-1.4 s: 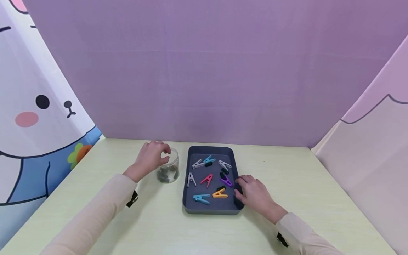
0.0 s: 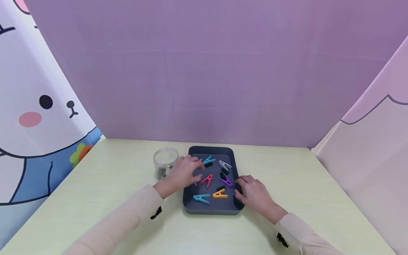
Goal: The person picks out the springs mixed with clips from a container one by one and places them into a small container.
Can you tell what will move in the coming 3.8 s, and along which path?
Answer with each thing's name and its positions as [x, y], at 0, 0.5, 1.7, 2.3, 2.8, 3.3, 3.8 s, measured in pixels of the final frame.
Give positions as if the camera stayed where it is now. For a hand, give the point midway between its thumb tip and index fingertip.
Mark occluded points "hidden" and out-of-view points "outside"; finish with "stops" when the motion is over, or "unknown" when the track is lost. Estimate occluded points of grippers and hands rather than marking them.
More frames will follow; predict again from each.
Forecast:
small black spring: [221, 188] [221, 188] [221, 188] [220, 187] [220, 187] [219, 187] [214, 177]
left hand: [202, 174] [211, 185] [219, 188] [219, 188] [219, 188] [218, 186] [213, 178]

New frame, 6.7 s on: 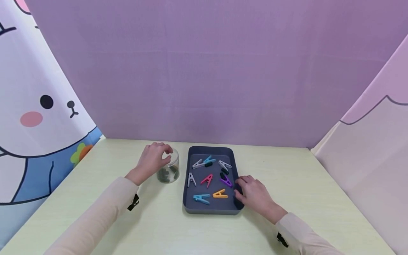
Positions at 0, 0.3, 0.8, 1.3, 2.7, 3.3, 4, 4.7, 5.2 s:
left hand: [169, 155] [170, 154] [178, 152] [190, 158] [206, 165] stops

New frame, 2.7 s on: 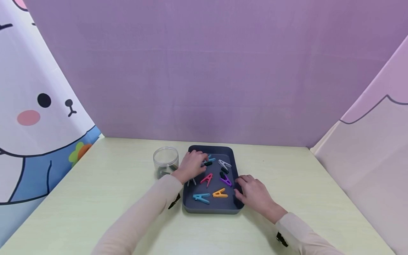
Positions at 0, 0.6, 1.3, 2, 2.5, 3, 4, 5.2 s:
small black spring: [208, 164] [208, 164] [208, 163] [208, 164] [207, 165] [207, 166] [208, 168] [200, 158]

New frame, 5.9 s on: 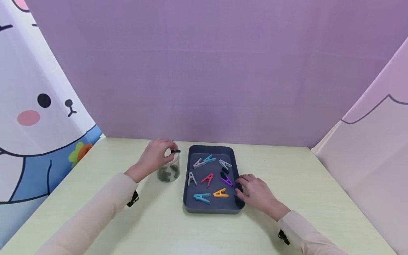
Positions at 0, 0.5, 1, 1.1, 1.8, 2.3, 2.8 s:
left hand: [174, 152] [167, 154] [167, 155] [167, 154] [181, 155] [199, 166] [210, 174]

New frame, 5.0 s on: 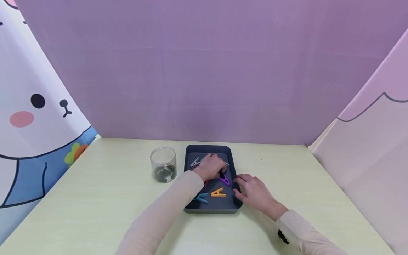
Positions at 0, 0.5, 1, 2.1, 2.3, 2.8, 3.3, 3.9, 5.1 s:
small black spring: [222, 175] [222, 175] [222, 175] [217, 164] [213, 164] [202, 162] [189, 158] [171, 152] hidden
left hand: [221, 175] [221, 175] [221, 174] [213, 165] [210, 166] [199, 162] [186, 159] [168, 153] [163, 155]

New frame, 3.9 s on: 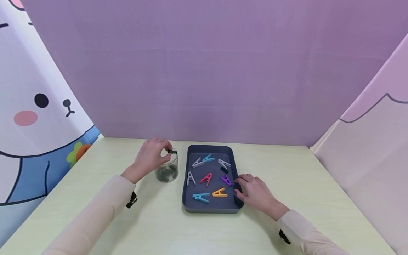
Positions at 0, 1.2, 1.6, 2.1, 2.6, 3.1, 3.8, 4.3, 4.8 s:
left hand: [169, 153] [164, 155] [167, 153] [183, 155] [201, 162] [216, 162] [223, 161] [223, 167] [223, 169]

